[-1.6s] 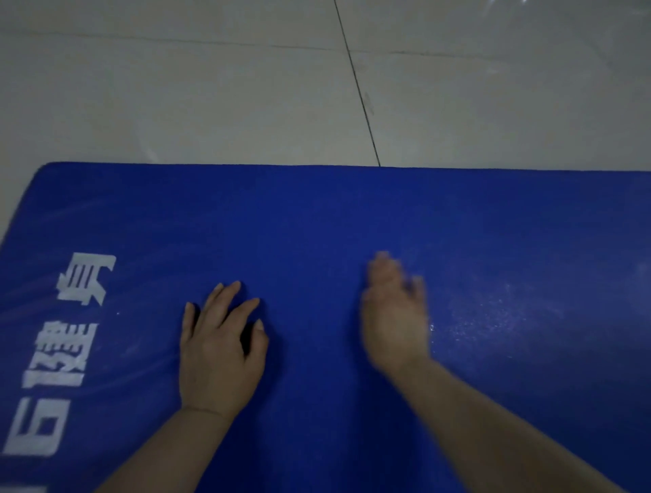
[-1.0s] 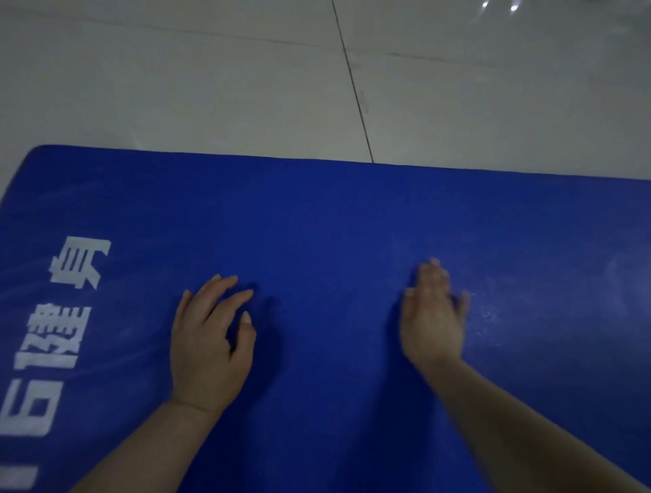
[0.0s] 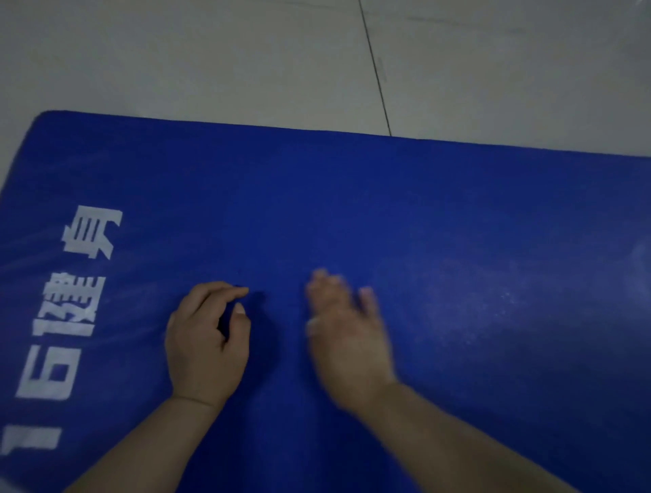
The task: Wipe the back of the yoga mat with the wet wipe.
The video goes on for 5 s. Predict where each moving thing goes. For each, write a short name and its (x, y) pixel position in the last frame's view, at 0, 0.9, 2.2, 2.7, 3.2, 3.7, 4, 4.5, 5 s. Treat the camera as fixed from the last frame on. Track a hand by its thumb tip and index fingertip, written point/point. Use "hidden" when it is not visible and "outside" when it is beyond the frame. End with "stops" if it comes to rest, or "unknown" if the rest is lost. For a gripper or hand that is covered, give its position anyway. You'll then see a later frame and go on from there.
white wet wipe: (328, 305) (301, 346) (445, 361) (412, 391) (401, 402) (418, 392) (395, 411) (405, 429) (183, 422)
left hand: (235, 304)/(245, 290) (234, 303)/(243, 290) (232, 395)/(251, 375) (238, 406)/(256, 386) (246, 397)/(255, 377) (279, 416)/(286, 389) (314, 423)/(318, 402) outside outside/(240, 487)
right hand: (323, 322)/(322, 282) (274, 384)/(282, 340) (431, 373)/(446, 340) (389, 400)/(400, 359) (375, 421)/(386, 377) (393, 417)/(404, 370) (354, 451)/(374, 386) (377, 471)/(383, 392) (139, 475)/(139, 410)

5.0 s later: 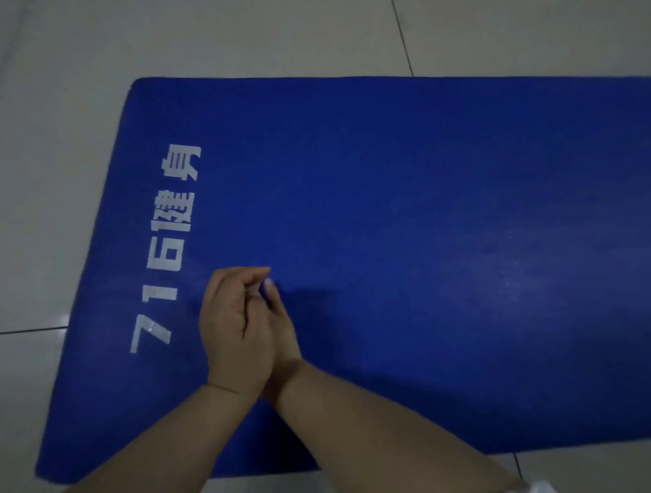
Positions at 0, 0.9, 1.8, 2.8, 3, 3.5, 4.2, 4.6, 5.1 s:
white wet wipe: (258, 290) (427, 390) (364, 407) (445, 401) (469, 357) (446, 322) (420, 273) (436, 225) (394, 88)
left hand: (261, 292)/(311, 274) (300, 344)/(315, 326) (316, 372)/(331, 353) (358, 366)/(367, 346) (357, 340)/(368, 321) (361, 288)/(361, 271) (367, 277)/(374, 260) (407, 143)/(388, 120) (400, 146)/(385, 138)
right hand: (233, 317)/(227, 281) (405, 407)/(415, 369) (355, 455)/(327, 421) (438, 442)/(414, 405) (480, 333)/(455, 311) (435, 338)/(445, 302) (429, 299)/(412, 275) (448, 230)/(430, 225) (395, 105)/(391, 78)

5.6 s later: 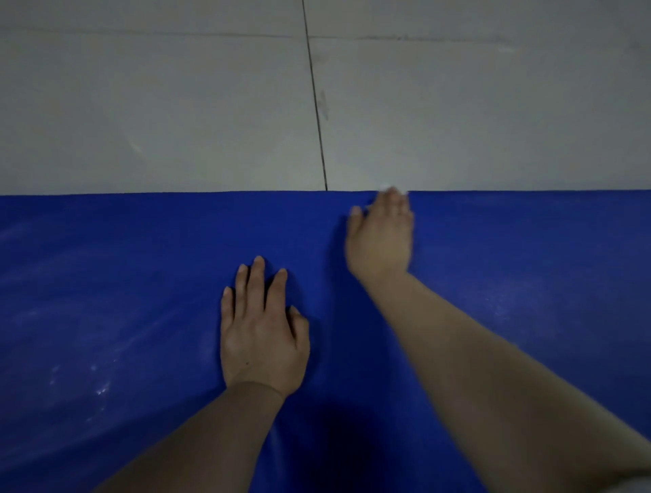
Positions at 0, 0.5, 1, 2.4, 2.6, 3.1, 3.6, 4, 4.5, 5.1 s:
white wet wipe: (391, 197) (416, 205) (278, 215) (336, 284) (457, 274) (461, 302) (529, 300) (370, 336) (341, 380) (434, 379)
left hand: (288, 308)/(275, 273) (288, 306)/(276, 274) (286, 307)/(276, 275) (285, 302)/(277, 267) (288, 300)/(278, 267) (289, 300)/(276, 266) (287, 319)/(290, 288) (300, 427)/(295, 376) (302, 427)/(294, 380) (300, 415)/(295, 380)
right hand: (361, 209)/(394, 188) (433, 231)/(416, 190) (278, 228)/(278, 193) (326, 306)/(331, 265) (441, 292)/(454, 259) (444, 322)/(454, 288) (493, 309)/(529, 283) (355, 360)/(365, 314) (327, 427)/(336, 365) (430, 409)/(429, 363)

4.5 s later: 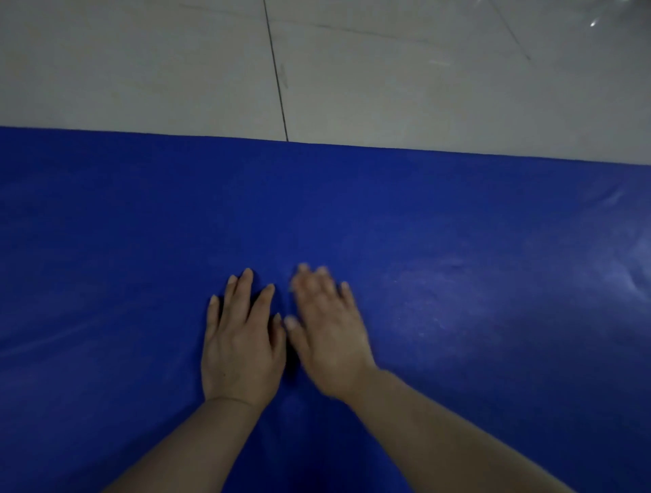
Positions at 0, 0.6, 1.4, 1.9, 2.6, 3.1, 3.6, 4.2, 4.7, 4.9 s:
white wet wipe: (304, 282) (378, 279) (294, 325) (329, 353) (417, 351) (365, 376) (310, 443) (383, 434) (494, 431) outside
left hand: (272, 315)/(263, 290) (270, 312)/(264, 289) (243, 366)/(246, 330) (245, 365)/(248, 332) (239, 406)/(253, 369) (242, 405)/(253, 365) (238, 464)/(251, 418) (227, 467)/(248, 417) (224, 463)/(245, 418) (242, 490)/(262, 440)
right hand: (293, 313)/(299, 276) (374, 296)/(374, 272) (288, 361)/(290, 310) (323, 388)/(329, 334) (407, 358)/(424, 333) (353, 405)/(361, 359) outside/(304, 429) (371, 473)/(373, 418) (477, 446)/(484, 415) outside/(371, 479)

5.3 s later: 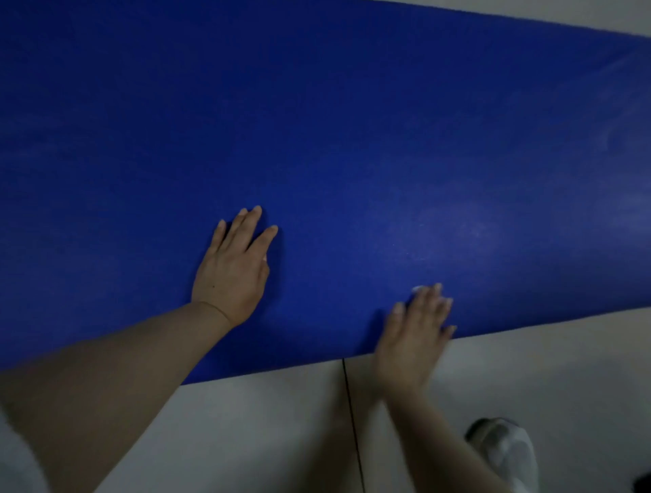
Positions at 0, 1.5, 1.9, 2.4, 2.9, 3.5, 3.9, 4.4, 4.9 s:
white wet wipe: (425, 296) (420, 216) (428, 216) (439, 188) (451, 159) outside (397, 5) (457, 12) (453, 24)
left hand: (258, 255)/(266, 224) (336, 223)/(322, 184) (335, 225)/(322, 189) (359, 164)/(360, 136) (357, 111)/(341, 78) (335, 53)/(323, 24) (327, 54)/(319, 37) (325, 56)/(316, 39) (325, 58)/(316, 33)
right hand: (402, 304)/(428, 288) (429, 233)/(414, 201) (416, 248)/(404, 205) (441, 239)/(400, 205) (446, 153)/(448, 143) (344, 0)/outside (411, 7)/(428, 5) (438, 18)/(457, 16) (438, 28)/(452, 26)

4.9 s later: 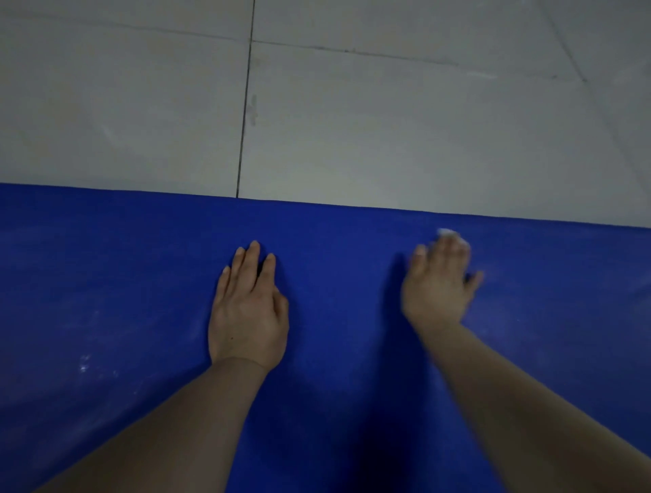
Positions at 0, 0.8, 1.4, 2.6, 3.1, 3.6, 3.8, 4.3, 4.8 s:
white wet wipe: (450, 242) (483, 286) (496, 312) (538, 383) (542, 410) (498, 438) (283, 467) (329, 486) outside
left hand: (269, 288)/(263, 252) (269, 285)/(265, 250) (277, 303)/(280, 271) (249, 420)/(249, 383) (252, 422)/(249, 383) (245, 414)/(247, 382) (240, 439)/(245, 398) outside/(243, 466) outside/(238, 468)
right hand: (428, 250)/(450, 237) (462, 299)/(476, 276) (475, 328)/(498, 301) (517, 388)/(540, 369) (510, 416)/(539, 397) (462, 454)/(495, 417) outside/(269, 442) outside/(324, 461) outside

